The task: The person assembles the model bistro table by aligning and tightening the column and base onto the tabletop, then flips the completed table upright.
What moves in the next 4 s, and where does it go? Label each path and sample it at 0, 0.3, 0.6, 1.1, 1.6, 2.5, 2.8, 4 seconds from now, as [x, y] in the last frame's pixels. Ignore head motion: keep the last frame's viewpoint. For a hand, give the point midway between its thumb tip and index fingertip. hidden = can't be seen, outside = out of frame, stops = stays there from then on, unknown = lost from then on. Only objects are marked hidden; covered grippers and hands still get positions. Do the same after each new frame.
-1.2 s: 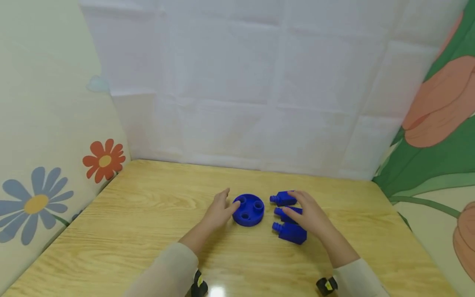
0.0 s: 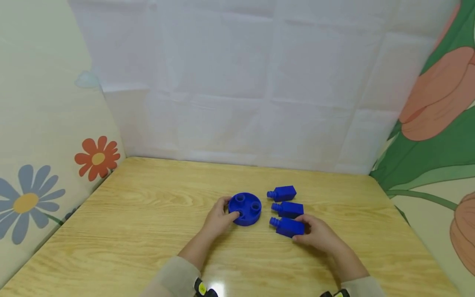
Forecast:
blue square leg with threaded tip: [289, 227] [286, 221] [282, 209] [265, 199] [257, 197] [254, 200] [253, 200] [257, 201]
right hand: [276, 229] [273, 220] [268, 205] [250, 191] [240, 190] [236, 192] [237, 191] [247, 191]

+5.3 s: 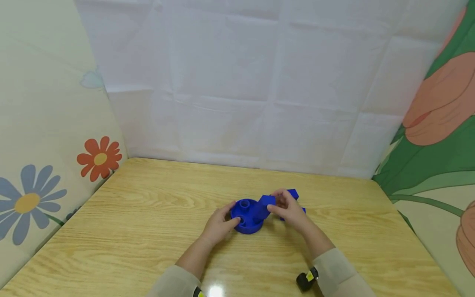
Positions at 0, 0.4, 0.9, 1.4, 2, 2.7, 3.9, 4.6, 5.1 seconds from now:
right hand: [255, 199] [256, 202] [251, 204] [252, 204] [243, 201] [243, 199] [245, 195] [249, 196] [253, 199]

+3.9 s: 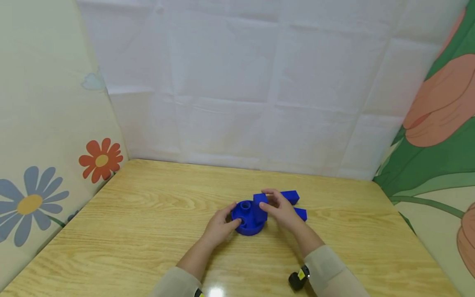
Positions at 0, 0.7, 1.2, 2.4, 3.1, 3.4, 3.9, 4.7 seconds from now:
left hand: [224, 209] [224, 210] [223, 210] [224, 210] [224, 210] [223, 207] [219, 202] [243, 205]
right hand: [246, 196] [249, 197] [253, 200] [251, 203] [251, 202] [251, 203] [247, 208] [284, 204]

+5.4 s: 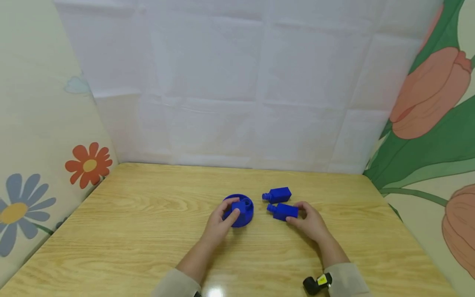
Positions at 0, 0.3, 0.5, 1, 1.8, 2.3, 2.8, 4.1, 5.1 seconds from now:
blue square leg with threaded tip: [284, 212] [284, 207] [282, 206] [276, 202] [255, 204] [250, 204] [249, 204] [256, 204] [257, 208]
right hand: [274, 210] [273, 206] [271, 204] [263, 195] [237, 199] [233, 201] [235, 197] [246, 198] [250, 203]

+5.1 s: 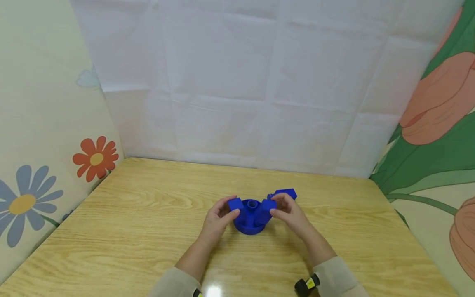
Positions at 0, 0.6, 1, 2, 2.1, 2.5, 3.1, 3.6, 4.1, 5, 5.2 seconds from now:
right hand: [255, 204] [251, 207] [251, 209] [240, 206] [240, 206] [246, 204] [243, 200] [247, 199] [251, 202] [257, 207] [255, 208]

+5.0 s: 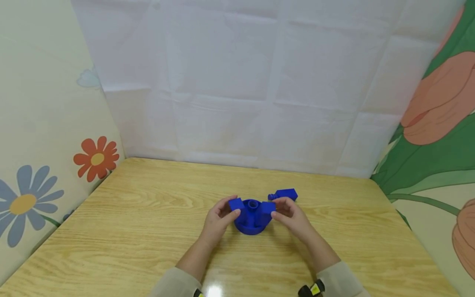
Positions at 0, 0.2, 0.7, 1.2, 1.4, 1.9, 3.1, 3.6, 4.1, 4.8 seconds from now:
blue square leg with threaded tip: [238, 208] [238, 208] [238, 208] [238, 208] [238, 208] [238, 207] [236, 198] [235, 196] [238, 193] [241, 192]
blue square leg with threaded tip: [266, 211] [266, 212] [266, 212] [266, 212] [266, 212] [265, 212] [252, 214] [252, 213] [248, 213] [236, 211]
left hand: [223, 203] [223, 203] [223, 203] [224, 202] [224, 202] [220, 199] [220, 202] [240, 208] [237, 209] [223, 206]
right hand: [257, 207] [256, 209] [250, 205] [249, 206] [248, 206] [250, 208] [277, 193] [275, 190] [271, 193] [273, 196]

